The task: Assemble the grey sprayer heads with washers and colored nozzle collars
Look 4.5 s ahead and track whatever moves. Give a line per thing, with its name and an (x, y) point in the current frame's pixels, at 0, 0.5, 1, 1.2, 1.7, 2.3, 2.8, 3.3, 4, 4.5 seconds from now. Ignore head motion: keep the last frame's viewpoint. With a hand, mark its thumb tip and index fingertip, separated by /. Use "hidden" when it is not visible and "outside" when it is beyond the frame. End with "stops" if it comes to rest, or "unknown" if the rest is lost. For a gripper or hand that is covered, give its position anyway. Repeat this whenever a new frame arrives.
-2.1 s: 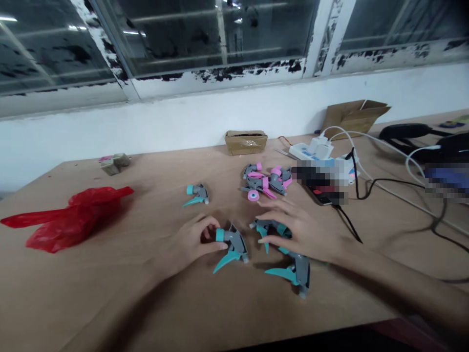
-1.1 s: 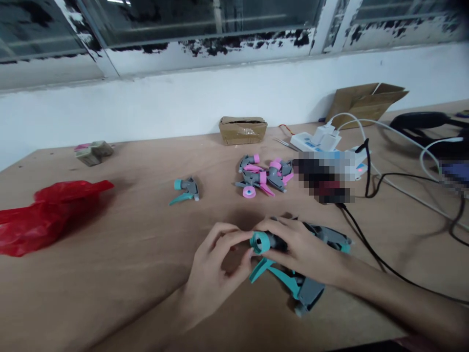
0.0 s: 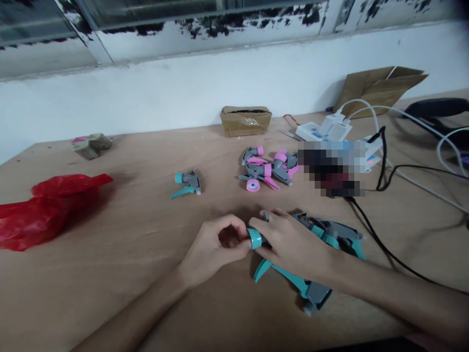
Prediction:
left hand: (251, 244)/(247, 241) (248, 246)/(245, 243) (250, 242)/(249, 244) (245, 243)/(248, 245) (252, 249)/(256, 238) (250, 246)/(258, 233) (240, 237)/(252, 238) (255, 247)/(240, 239) (247, 251)/(242, 240) (255, 250)/(245, 237)
right hand: (256, 238)/(253, 239) (263, 239)/(248, 230) (254, 242)/(241, 225) (254, 241)/(240, 225) (254, 248)/(248, 230) (253, 246)/(246, 228) (248, 255)/(249, 235) (249, 257)/(249, 240) (257, 245)/(249, 243) (252, 255)/(251, 244)

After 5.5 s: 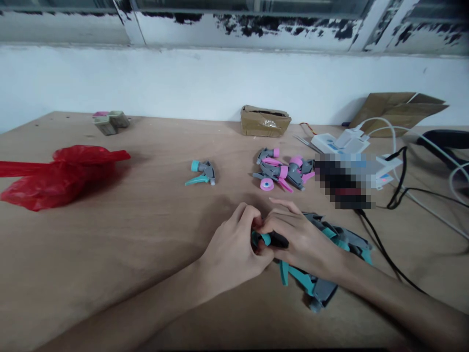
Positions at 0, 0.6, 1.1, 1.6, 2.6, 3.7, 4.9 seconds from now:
grey sprayer head with teal collar and trigger: (274, 241) (275, 234) (285, 226) (290, 222) (285, 227) (284, 228) (285, 232)
small white washer: hidden hidden (242, 204) (248, 209) (267, 226) (268, 227) hidden
left hand: (258, 247)/(261, 236) (254, 231)/(257, 235) (240, 211)/(241, 216) (248, 205)/(249, 206) (260, 224)/(268, 219) (262, 225)/(268, 225) (259, 233)/(265, 231)
right hand: (265, 240)/(262, 241) (268, 230)/(265, 229) (266, 227)/(273, 218) (267, 227)/(274, 211) (262, 241)/(267, 221) stops

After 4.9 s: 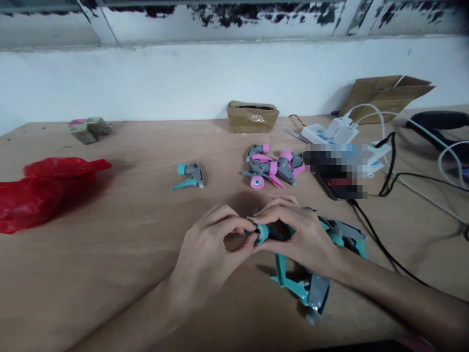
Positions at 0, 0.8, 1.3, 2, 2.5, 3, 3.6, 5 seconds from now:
grey sprayer head with teal collar and trigger: (274, 234) (273, 227) (241, 217) (175, 199) stops
grey sprayer head with teal collar and trigger: hidden (291, 218) (291, 218) (291, 218) (284, 210) (277, 208) (269, 209) (274, 222)
small white washer: hidden (261, 221) (234, 207) hidden hidden hidden hidden hidden
left hand: (249, 237)/(254, 233) (263, 243)/(259, 215) (239, 215)/(234, 202) (173, 174)/(166, 168) (277, 239)/(272, 232) (275, 242)/(273, 230) (272, 229)/(267, 221) (256, 223)/(273, 220)
right hand: (252, 245)/(256, 227) (257, 235)/(262, 217) (253, 241)/(261, 201) (299, 231)/(286, 208) (285, 223)/(276, 204) (279, 204)/(276, 191) (277, 231)/(263, 192) (278, 227)/(263, 214)

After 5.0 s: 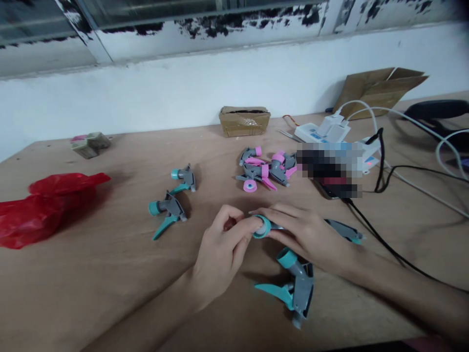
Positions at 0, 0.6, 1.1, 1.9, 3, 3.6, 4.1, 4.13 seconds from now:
grey sprayer head with teal collar and trigger: (267, 226) (267, 224) (262, 226) (264, 228) (262, 228) (264, 220) (261, 234) (261, 234)
left hand: (245, 229)/(261, 225) (249, 229)/(260, 223) (240, 223)/(256, 224) (249, 229)/(264, 228) (245, 226)/(255, 230) (247, 227)/(253, 212) (252, 241)/(264, 225) (251, 241)/(263, 226)
right hand: (267, 232)/(253, 220) (268, 230)/(253, 216) (267, 231)/(253, 214) (269, 233)/(253, 215) (266, 234)/(251, 221) (271, 226)/(259, 210) (269, 237)/(261, 230) (270, 237)/(261, 230)

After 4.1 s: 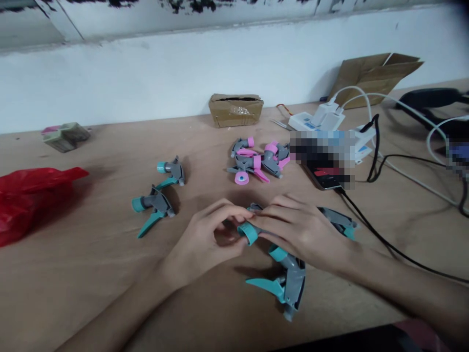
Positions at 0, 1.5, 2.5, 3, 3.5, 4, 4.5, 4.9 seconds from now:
grey sprayer head with teal collar and trigger: (253, 228) (249, 224) (266, 199) (262, 206) (255, 220) (257, 224) stops
small white washer: hidden hidden (225, 202) (243, 212) (250, 224) (254, 228) hidden hidden
left hand: (241, 237)/(254, 221) (233, 243)/(248, 223) (221, 202)/(223, 208) (233, 214)/(240, 216) (240, 223)/(238, 227) (243, 227)/(250, 224) (243, 230)/(252, 227) (243, 231)/(251, 225)
right hand: (260, 232)/(251, 225) (260, 226)/(249, 220) (269, 203)/(261, 191) (265, 211)/(257, 201) (262, 224)/(252, 215) (260, 229)/(252, 220) stops

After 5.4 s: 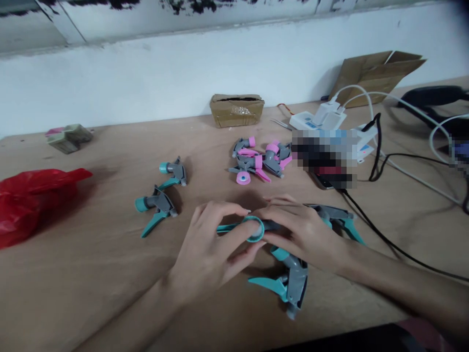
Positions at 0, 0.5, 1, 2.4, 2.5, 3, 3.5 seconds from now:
grey sprayer head with teal collar and trigger: (258, 228) (212, 189) (140, 189) (137, 186) stops
grey sprayer head with teal collar and trigger: (295, 281) (295, 281) (297, 282) (256, 253) (256, 252) (262, 247) (263, 249)
left hand: (251, 236)/(258, 226) (215, 199)/(211, 175) (201, 193)/(201, 183) (250, 257)/(252, 239) (251, 258)/(252, 240) (252, 257)/(257, 239) (249, 253)/(254, 237)
right hand: (259, 236)/(253, 225) (256, 227)/(253, 194) (288, 278)/(294, 245) (252, 251)/(256, 232) (251, 251)/(257, 234) (257, 249)/(267, 237) (257, 249)/(277, 247)

